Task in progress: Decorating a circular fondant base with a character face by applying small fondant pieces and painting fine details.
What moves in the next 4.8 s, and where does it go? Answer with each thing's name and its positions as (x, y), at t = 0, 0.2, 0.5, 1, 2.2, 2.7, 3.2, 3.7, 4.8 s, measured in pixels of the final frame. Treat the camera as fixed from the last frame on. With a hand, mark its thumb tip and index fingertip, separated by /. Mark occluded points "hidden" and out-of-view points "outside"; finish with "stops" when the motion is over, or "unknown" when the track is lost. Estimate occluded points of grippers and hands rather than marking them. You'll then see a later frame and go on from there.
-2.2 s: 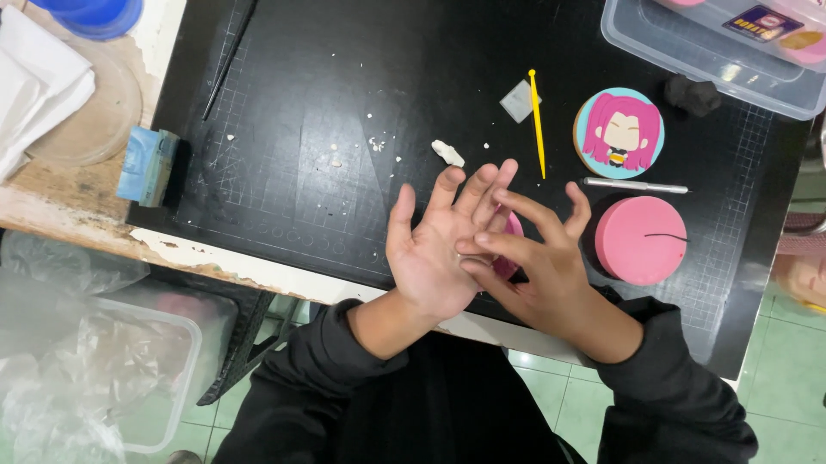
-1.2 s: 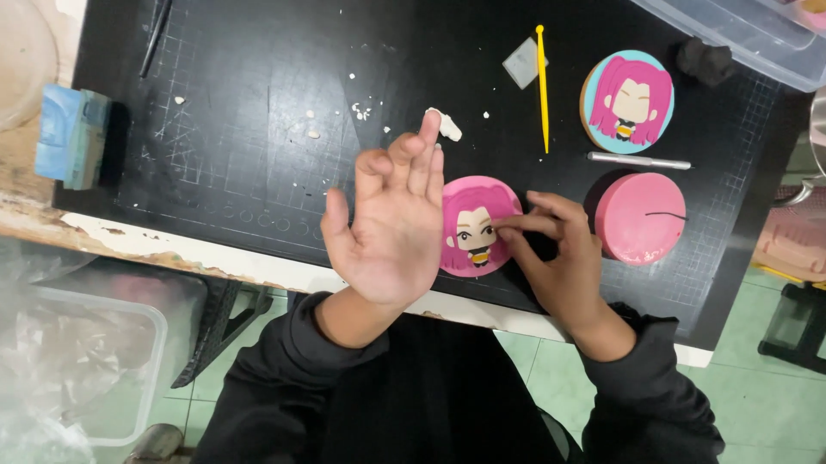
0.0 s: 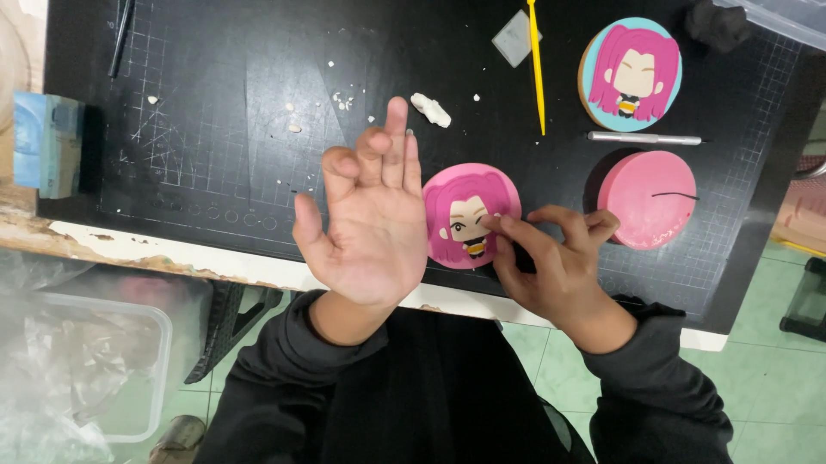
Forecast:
pink fondant disc with character face: (470, 217) (470, 217) (470, 217) (470, 217) (482, 231) (499, 233) outside outside outside
left hand: (302, 199)/(357, 180) (304, 201)/(357, 181) (302, 199)/(354, 179) (300, 200)/(349, 179) (276, 222)/(325, 200) (317, 374)/(351, 319) (381, 304)/(384, 267) (373, 294)/(372, 263) (387, 275)/(390, 258)
right hand: (506, 229)/(502, 221) (513, 230)/(517, 219) (517, 230)/(517, 212) (518, 234)/(516, 213) (486, 267)/(508, 222) (453, 285)/(467, 221) outside outside outside

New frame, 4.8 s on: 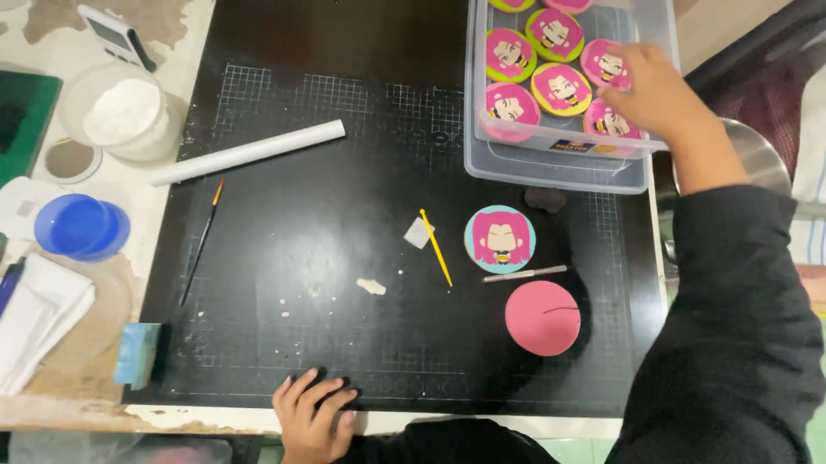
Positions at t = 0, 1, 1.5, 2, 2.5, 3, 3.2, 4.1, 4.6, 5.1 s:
blue fondant disc with character face: (499, 238) (497, 244) (423, 354) stops
white fondant lump: (370, 286) (370, 286) (370, 286) (370, 286) (362, 291) (363, 283) (366, 284) (327, 306) (330, 306) (307, 286)
left hand: (346, 411)/(352, 396) (339, 419)/(338, 403) (333, 415)/(336, 405) (333, 413)/(337, 401) (333, 412)/(339, 400) (329, 415)/(336, 402) (327, 418)/(335, 404) (324, 420)/(335, 408) (329, 417)/(339, 405) (325, 413)/(335, 401)
right hand: (602, 96)/(608, 52) (467, 285)/(492, 226) (416, 383)/(399, 327) (392, 282)/(380, 270) (362, 309)/(353, 299) (365, 293)/(353, 287) (363, 290)/(359, 287) (328, 322)/(306, 305) (331, 315)/(326, 309) (323, 294)/(317, 290)

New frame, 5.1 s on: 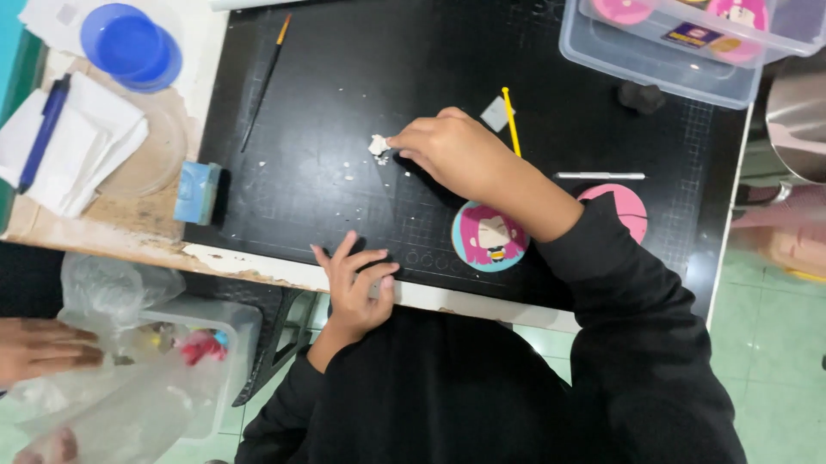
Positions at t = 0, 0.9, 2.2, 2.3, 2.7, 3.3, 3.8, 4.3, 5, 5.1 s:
silver craft knife: (601, 175) (601, 175) (601, 175) (601, 175) (596, 173) (672, 242) (562, 301) (549, 300) stops
left hand: (388, 274)/(395, 267) (483, 313)/(480, 287) (359, 233)/(351, 230) (378, 239)/(373, 234) (432, 272)/(402, 290) (464, 275)/(455, 270) (461, 270)/(455, 258) (477, 261)/(464, 228) (479, 263)/(459, 219) (479, 265)/(460, 220)
right hand: (404, 150)/(396, 147) (527, 277)/(471, 290) (452, 294)/(425, 296) (494, 268)/(469, 264) (605, 179)/(599, 167) (642, 213)/(658, 222) (530, 261)/(547, 281) (513, 259)/(528, 278) stops

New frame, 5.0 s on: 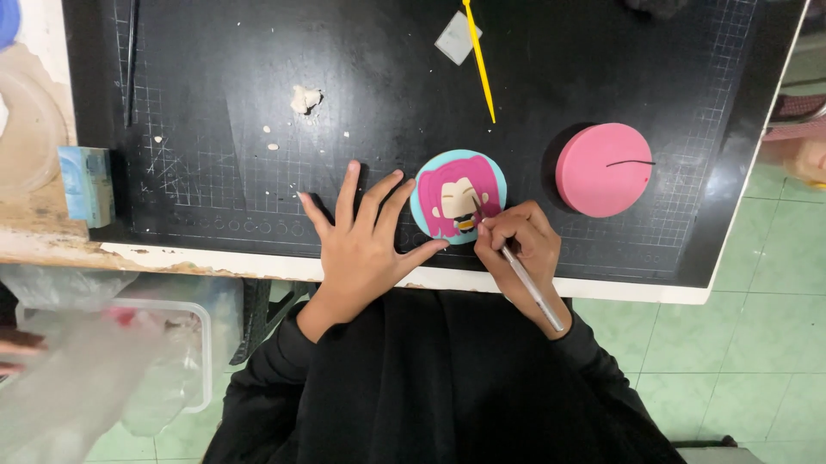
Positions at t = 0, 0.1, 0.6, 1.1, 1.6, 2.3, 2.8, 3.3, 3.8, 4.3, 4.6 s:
silver craft knife: (521, 271) (520, 272) (522, 274) (543, 282) (554, 285) (501, 294) (492, 291) (497, 295) (529, 302) (535, 297) (542, 298)
left hand: (441, 234)/(412, 185) (442, 235)/(412, 185) (441, 236)/(411, 185) (454, 231)/(449, 212) (462, 234)/(450, 227) (432, 241)/(418, 189) (430, 239)/(421, 189) (433, 240)/(422, 190) (454, 250)/(449, 241) (421, 150)/(421, 147) (385, 160)/(417, 152)
right hand: (481, 224)/(497, 248) (479, 225)/(496, 249) (481, 225)/(496, 249) (476, 245)/(503, 263) (477, 251)/(509, 263) (455, 236)/(472, 258) (456, 236)/(469, 259) (455, 239)/(471, 262) (461, 265)/(490, 277) (476, 250)/(501, 268) (479, 250)/(504, 268)

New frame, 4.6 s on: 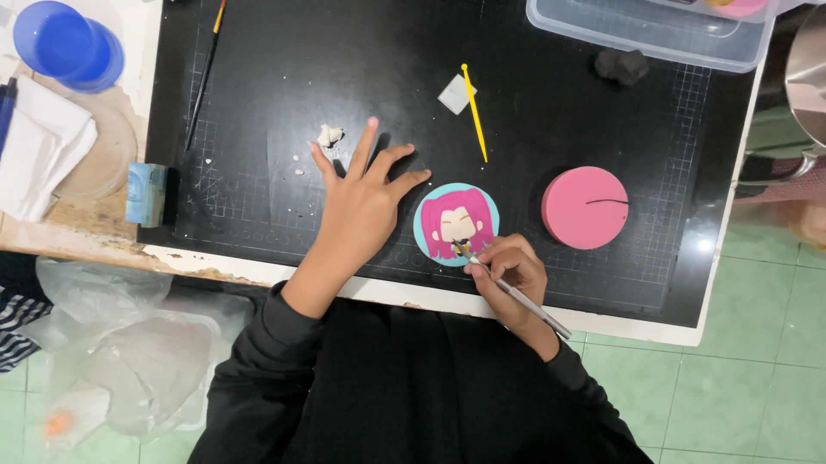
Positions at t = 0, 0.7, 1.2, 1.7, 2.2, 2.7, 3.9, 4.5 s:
blue fondant disc with character face: (456, 224) (456, 224) (456, 224) (456, 224) (455, 224) (444, 205) stops
silver craft knife: (519, 296) (519, 297) (528, 289) (514, 234) (528, 217) stops
left hand: (394, 184)/(421, 179) (390, 179)/(398, 185) (385, 192)/(393, 191) (338, 192)/(326, 217) (330, 208)/(335, 205) (317, 210)/(303, 261) (294, 186)/(303, 219) (290, 186)/(301, 218)
right hand: (471, 264)/(493, 281) (472, 266)/(494, 283) (491, 253)/(508, 270) (524, 224)/(505, 202) (438, 268)/(433, 210) (517, 237)/(491, 219) (576, 231)/(587, 198) (550, 237)/(570, 195)

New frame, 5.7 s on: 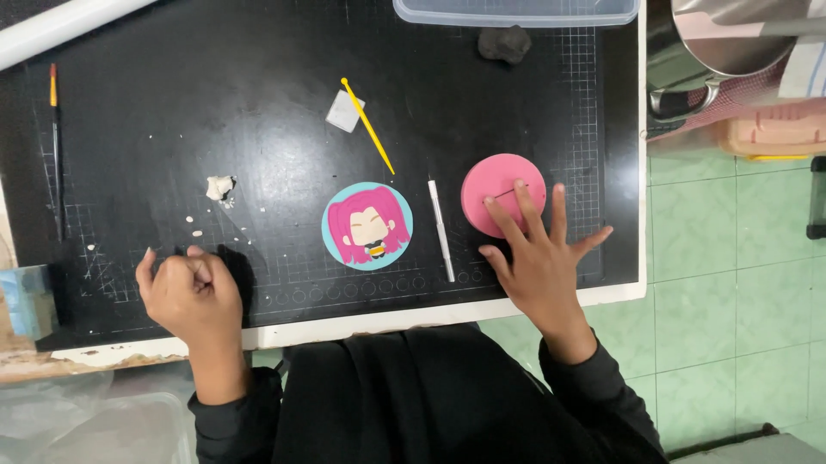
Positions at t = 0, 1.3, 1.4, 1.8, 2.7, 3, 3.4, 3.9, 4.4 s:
thin black paintbrush: (58, 151) (58, 151) (58, 151) (58, 151) (59, 194) outside outside outside outside
left hand: (186, 255)/(204, 288) (186, 254)/(208, 287) (189, 252)/(211, 286) (197, 260)/(213, 299) (207, 312)/(218, 342) (204, 307)/(207, 344) (195, 307)/(197, 345) stops
right hand: (481, 243)/(489, 200) (476, 234)/(488, 192) (473, 229)/(485, 185) (481, 237)/(488, 196) (58, 152)/(47, 156) outside outside outside outside

